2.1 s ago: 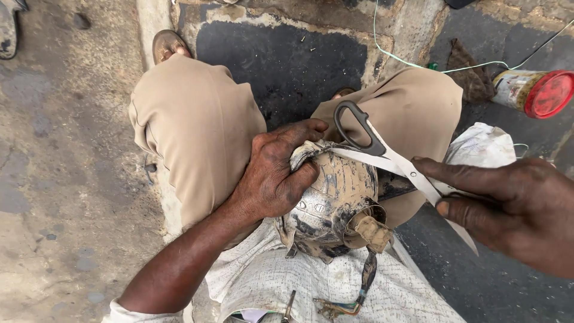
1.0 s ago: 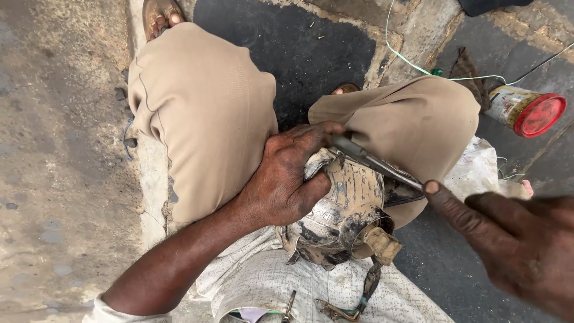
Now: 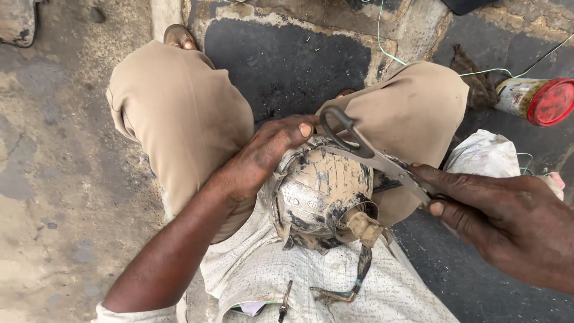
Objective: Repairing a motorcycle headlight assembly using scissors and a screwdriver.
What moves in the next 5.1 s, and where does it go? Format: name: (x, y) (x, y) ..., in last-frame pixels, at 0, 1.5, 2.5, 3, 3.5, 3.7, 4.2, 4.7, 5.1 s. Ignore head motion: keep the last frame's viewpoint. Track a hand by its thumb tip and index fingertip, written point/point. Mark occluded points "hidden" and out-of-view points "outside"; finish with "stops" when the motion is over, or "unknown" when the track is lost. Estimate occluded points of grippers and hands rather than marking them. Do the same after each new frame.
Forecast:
muddy motorcycle headlight assembly: (323, 190) (354, 152) (368, 144) (378, 143) (364, 149) (355, 150) (357, 155) (340, 171) (346, 164)
black-handled scissors: (404, 177) (350, 229) (374, 242) (386, 237) (374, 237) (371, 235) (371, 221) (359, 233) (371, 231)
left hand: (304, 135)/(326, 121) (312, 155)/(315, 95) (302, 123)/(313, 90) (317, 128)/(323, 92) (312, 129)/(323, 90) (303, 130)/(313, 89) (303, 148)/(319, 99) (318, 151)/(315, 122) (314, 141)/(311, 117)
right hand: (432, 211)/(407, 171) (411, 287)/(374, 244) (421, 281)/(390, 257) (433, 263)/(388, 250) (416, 297)/(386, 250) (413, 289)/(373, 245) (426, 278)/(388, 230) (415, 269)/(382, 248) (399, 272)/(388, 232)

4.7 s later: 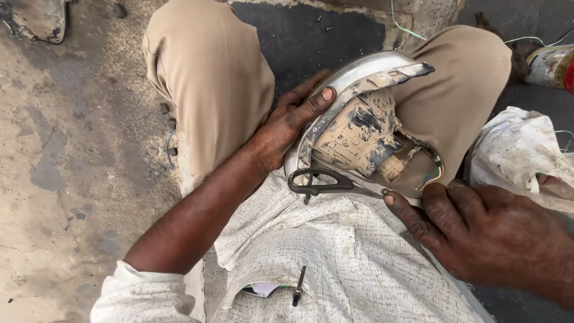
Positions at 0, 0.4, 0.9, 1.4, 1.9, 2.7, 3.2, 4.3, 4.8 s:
muddy motorcycle headlight assembly: (354, 124) (360, 114) (358, 118) (359, 117) (363, 115) (361, 114) (364, 110) (369, 113) (363, 113)
black-handled scissors: (377, 191) (388, 181) (388, 194) (378, 185) (388, 193) (386, 201) (399, 200) (395, 210) (414, 212)
left hand: (329, 95)/(327, 80) (325, 83)/(322, 74) (329, 85)/(322, 73) (328, 87)/(322, 75) (329, 89)/(322, 79) (328, 87)/(319, 79) (328, 85)/(320, 81) (333, 91)/(324, 80) (334, 86)/(326, 83)
right hand: (439, 225)/(402, 204) (420, 222)/(407, 179) (433, 206)/(428, 172) (431, 214)/(420, 178) (425, 237)/(402, 203) (434, 257)/(405, 218) (448, 222)/(409, 208) (424, 259)/(408, 218) (450, 247)/(437, 226)

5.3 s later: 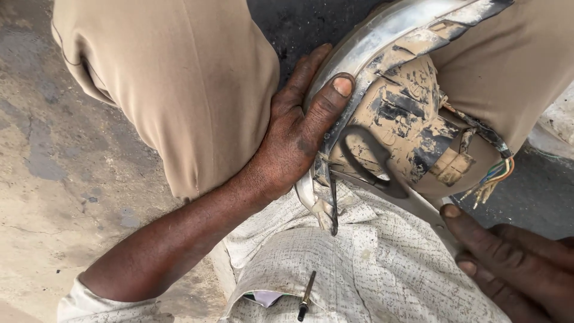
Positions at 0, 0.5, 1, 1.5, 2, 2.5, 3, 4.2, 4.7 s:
black-handled scissors: (426, 211) (426, 209) (439, 201) (428, 211) (421, 201) (424, 211) (408, 199) (410, 200) (415, 218)
left hand: (342, 88)/(328, 53) (341, 90)/(325, 52) (340, 88)/(333, 55) (340, 93)/(327, 51) (342, 91)/(326, 47) (336, 81)/(334, 50) (339, 86)/(332, 50) (339, 89)/(331, 52) (337, 76)/(328, 39)
right hand: (476, 257)/(451, 219) (468, 272)/(450, 224) (493, 246)/(462, 209) (478, 264)/(456, 216) (475, 244)/(452, 214) (476, 262)/(453, 198) (472, 241)/(436, 208) (476, 233)/(423, 210) (471, 255)/(447, 211)

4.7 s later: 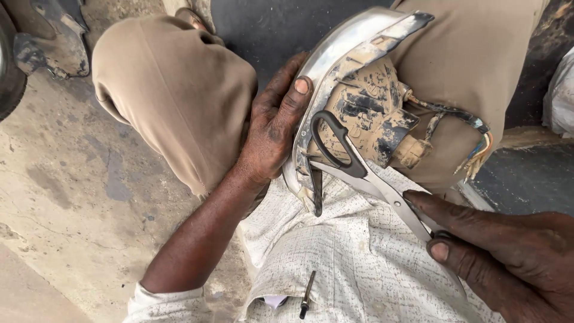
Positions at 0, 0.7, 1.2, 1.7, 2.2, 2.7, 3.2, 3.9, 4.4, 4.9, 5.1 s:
muddy motorcycle headlight assembly: (354, 106) (331, 103) (325, 133) (286, 113) (135, 21) (260, 17) (362, 113) (382, 123) (383, 126) (367, 166) (362, 166)
black-handled scissors: (395, 203) (561, 96) outside (536, 20) outside outside hidden hidden hidden hidden hidden
left hand: (303, 85)/(309, 59) (286, 74)/(305, 71) (303, 132)/(296, 89) (228, 124)/(244, 112) (159, 84)/(186, 73) (193, 4)/outside (347, 82)/(338, 80) (360, 95)/(352, 78) (360, 98)/(358, 78) (360, 98)/(365, 57) (352, 94)/(357, 58)

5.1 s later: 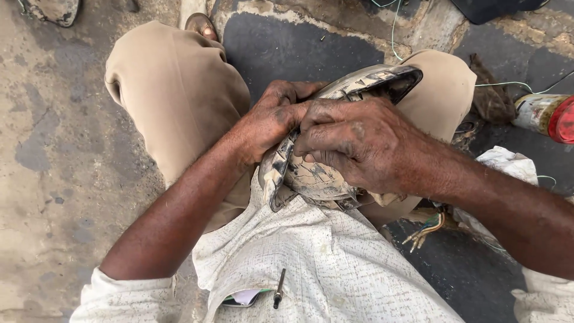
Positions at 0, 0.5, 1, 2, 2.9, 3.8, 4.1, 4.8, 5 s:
muddy motorcycle headlight assembly: (318, 170) (321, 169) (318, 166) (310, 167) (307, 168) (302, 172) (339, 129) (317, 148) (317, 148)
green-handled screwdriver: (442, 100) (442, 100) (442, 100) (442, 100) (442, 100) (442, 100) (442, 100) (442, 100) (450, 90)
small metal screw: hidden hidden hidden hidden hidden hidden hidden (243, 169) (211, 180)
left hand: (326, 110)/(335, 91) (325, 97)/(338, 106) (322, 93)/(335, 108) (327, 98)/(337, 104) (325, 100)/(332, 97) (328, 114)/(329, 90) (311, 143)/(322, 112) (243, 168)/(246, 155) (213, 175)/(214, 160)
right hand: (314, 166)/(299, 157) (311, 162)/(298, 157) (307, 160)/(296, 156) (332, 162)/(310, 150) (337, 182)/(307, 154) (319, 182)/(307, 165) (309, 192)/(303, 178) (400, 139)/(405, 126) (470, 88)/(486, 84)

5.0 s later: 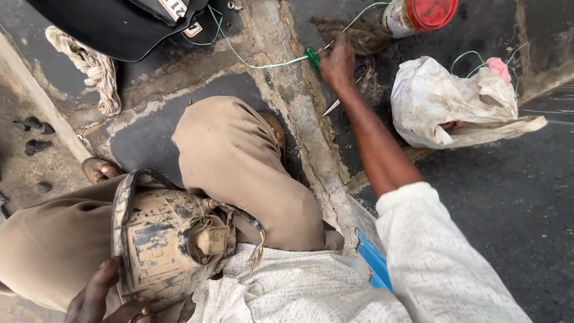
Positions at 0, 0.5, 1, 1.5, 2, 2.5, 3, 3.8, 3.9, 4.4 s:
muddy motorcycle headlight assembly: (169, 240) (169, 240) (169, 240) (169, 240) (169, 240) (169, 240) (169, 240) (162, 248) stops
green-handled screwdriver: (314, 59) (349, 24) outside outside outside outside (241, 267) (246, 262) (246, 263) (241, 267)
small metal screw: (143, 312) (102, 313) outside hidden hidden hidden hidden (130, 305) (129, 306) (132, 302)
left hand: (143, 307)/(136, 293) (115, 300)/(108, 270) outside outside outside outside outside/(116, 309) (131, 317)/(134, 299) stops
right hand: (322, 50)/(331, 37) (344, 35)/outside (142, 287)/(120, 230) (164, 295)/(124, 261) outside outside (282, 263)/(252, 236) (285, 257)/(265, 238) (284, 257)/(265, 238) (281, 262)/(258, 246)

